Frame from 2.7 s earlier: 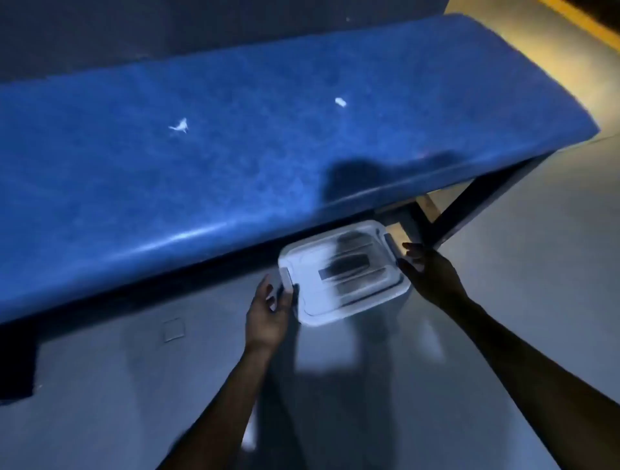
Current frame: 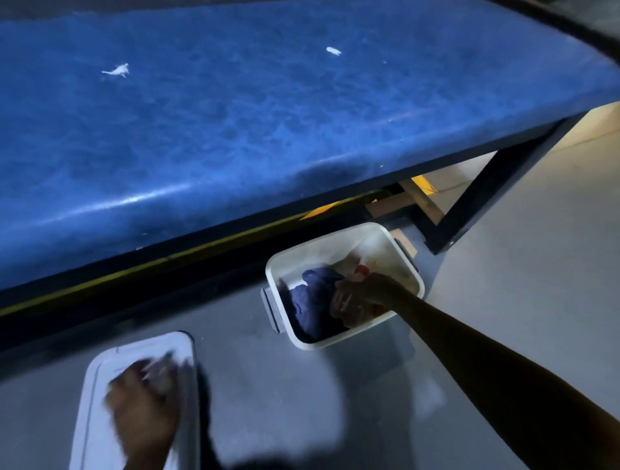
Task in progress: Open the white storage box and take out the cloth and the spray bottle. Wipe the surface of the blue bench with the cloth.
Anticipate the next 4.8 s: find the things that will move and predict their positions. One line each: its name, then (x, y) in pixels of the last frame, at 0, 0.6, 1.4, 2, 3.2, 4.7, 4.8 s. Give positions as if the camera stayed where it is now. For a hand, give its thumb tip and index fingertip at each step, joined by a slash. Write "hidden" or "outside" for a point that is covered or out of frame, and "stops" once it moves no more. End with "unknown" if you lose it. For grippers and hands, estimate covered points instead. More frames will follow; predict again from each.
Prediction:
white plastic box lid: (136, 412) (108, 404) stops
pink spray bottle with red and white trigger: (353, 296) (385, 265) (312, 278) (151, 400) (103, 393) stops
blue cloth: (318, 294) (329, 293) (202, 309) (130, 402) (134, 404) outside hidden
blue cloth: (312, 325) (312, 325) (312, 325) (312, 325) (305, 279) hidden hidden
left hand: (146, 400)/(137, 401) (335, 307)/(336, 278) (167, 308)/(167, 277) (128, 431)/(116, 402) (138, 425)/(114, 400) outside unknown
right hand: (339, 284)/(350, 283) (363, 269)/(375, 255) (331, 302)/(343, 244) (211, 389)/(220, 352) (298, 277)/(301, 278) outside outside

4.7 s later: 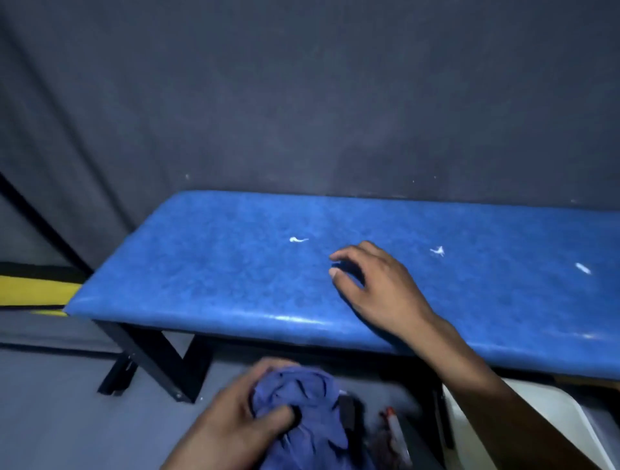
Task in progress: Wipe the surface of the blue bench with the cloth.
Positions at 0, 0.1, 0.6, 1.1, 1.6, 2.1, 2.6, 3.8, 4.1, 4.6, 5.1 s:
blue cloth: (302, 419) (281, 381) (282, 234) (289, 236) (298, 213) (325, 211) (319, 207) (467, 254) (447, 224) (438, 225) (450, 243)
left hand: (287, 421)/(304, 384) (260, 369)/(276, 331) (293, 224)/(280, 206) (295, 241)/(292, 225) (308, 219)/(297, 211) (338, 222)/(327, 207) (330, 216)/(317, 207) (475, 268)/(467, 250) (455, 233)/(443, 218) (446, 227)/(427, 214) (454, 259)/(449, 237)
right hand: (333, 271)/(334, 260) (329, 279)/(331, 260) (334, 283)/(351, 243) (341, 283)/(363, 241) (343, 283)/(362, 243) (345, 284)/(363, 243) (343, 284)/(361, 243) (497, 298)/(506, 259) stops

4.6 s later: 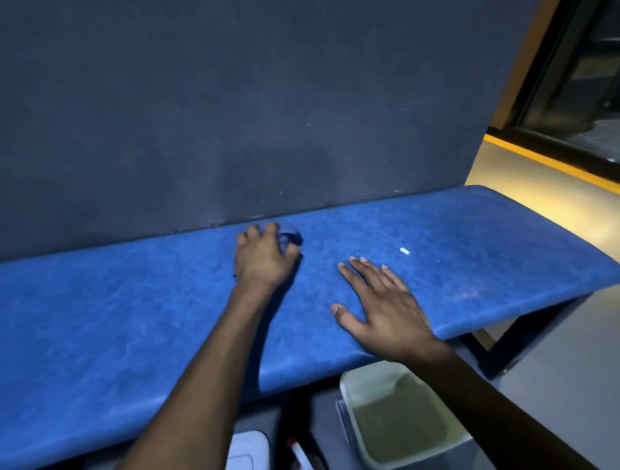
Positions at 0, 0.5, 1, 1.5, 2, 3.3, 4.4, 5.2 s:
blue cloth: (286, 242) (296, 259) (297, 269) (299, 275) (308, 264) (412, 243) (392, 285) (392, 235)
left hand: (291, 243)/(275, 233) (301, 275)/(295, 254) (291, 285)/(297, 264) (290, 296)/(299, 274) (311, 278)/(308, 260) (415, 259)/(409, 240) (374, 303)/(398, 284) (391, 249)/(394, 229)
right hand: (336, 304)/(343, 262) (337, 307)/(343, 263) (337, 306)/(343, 264) (337, 307)/(344, 263) (334, 307)/(344, 263) (435, 271)/(449, 239) (440, 271)/(449, 240) (446, 269)/(449, 239)

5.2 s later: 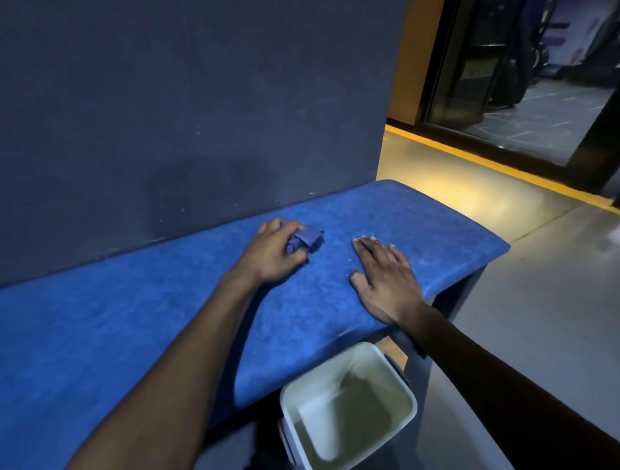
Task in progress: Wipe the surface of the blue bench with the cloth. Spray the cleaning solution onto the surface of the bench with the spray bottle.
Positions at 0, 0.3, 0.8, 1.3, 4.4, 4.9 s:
pink spray bottle with red and white trigger: outside outside outside outside outside (262, 450)
blue cloth: (303, 240) (264, 288) (322, 260) (309, 246) outside outside
left hand: (303, 255)/(305, 234) (265, 311)/(269, 284) (326, 276)/(317, 262) (315, 258)/(303, 244) outside (105, 385)/(96, 333)
right hand: (355, 268)/(358, 238) (354, 269)/(358, 238) (355, 270)/(358, 239) (355, 270)/(357, 240) (202, 437)/(194, 387) (179, 384)/(184, 401)

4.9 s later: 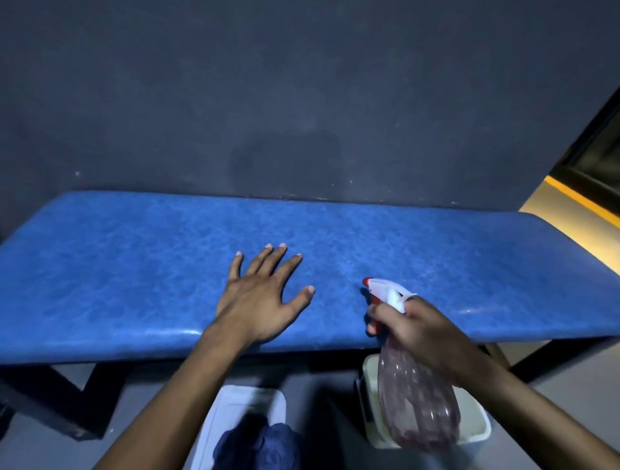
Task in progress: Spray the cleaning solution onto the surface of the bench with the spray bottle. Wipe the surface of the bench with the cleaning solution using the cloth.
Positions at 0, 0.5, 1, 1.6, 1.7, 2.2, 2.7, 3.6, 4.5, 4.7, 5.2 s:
pink spray bottle with red and white trigger: (414, 378) (414, 378) (515, 394) (535, 386) (534, 381) (546, 381) (451, 382) (249, 379) (342, 450) (327, 425) (318, 417)
blue cloth: (279, 449) (279, 449) (279, 449) (279, 449) (279, 449) (279, 449) (279, 449) (279, 449) (279, 449) (279, 449) outside
left hand: (310, 286)/(298, 250) (310, 286)/(297, 250) (327, 281)/(317, 250) (439, 289)/(418, 253) (439, 288)/(418, 253) (438, 287)/(417, 255) (342, 293)/(337, 265) (150, 277)/(148, 247) (156, 280)/(152, 255) (173, 293)/(170, 269) (317, 439)/(310, 410)
right hand: (370, 305)/(365, 319) (377, 308)/(368, 315) (482, 316)/(467, 318) (512, 315)/(495, 299) (518, 312)/(506, 305) (529, 310)/(511, 294) (410, 321)/(389, 288) (216, 312)/(217, 308) (330, 405)/(332, 411) (323, 397)/(327, 410) (315, 395)/(315, 395)

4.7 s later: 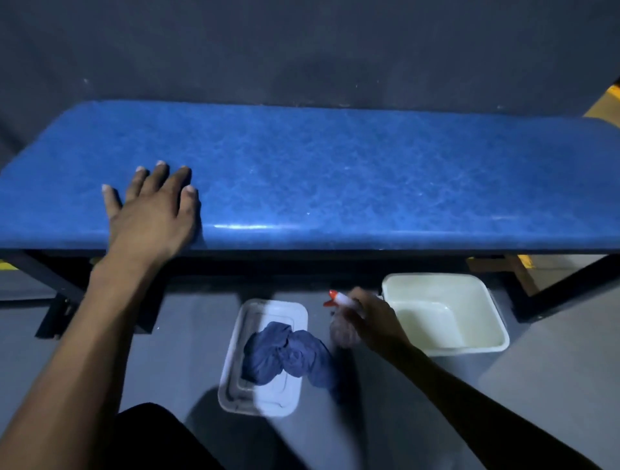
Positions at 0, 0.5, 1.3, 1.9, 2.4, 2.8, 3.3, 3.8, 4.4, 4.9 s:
blue cloth: (308, 357) (325, 367) (328, 371) (199, 153) (273, 153) (205, 135) (201, 143) (193, 148) (255, 191) (381, 187)
left hand: (188, 189)/(184, 170) (335, 338)/(329, 315) (319, 389)/(333, 351) (199, 158)/(187, 93) (291, 167)/(280, 142) (218, 131)/(204, 112) (209, 134)/(200, 125) (200, 141)/(195, 131) (254, 188)/(262, 165) (399, 198)/(391, 172)
right hand: (341, 300)/(345, 313) (335, 304)/(335, 305) (360, 300)/(355, 301) (331, 206)/(322, 178) (335, 206)/(326, 179) (335, 204)/(328, 180) (335, 204)/(325, 179) (315, 221)/(318, 178) (371, 193)/(373, 160) (416, 200)/(432, 160)

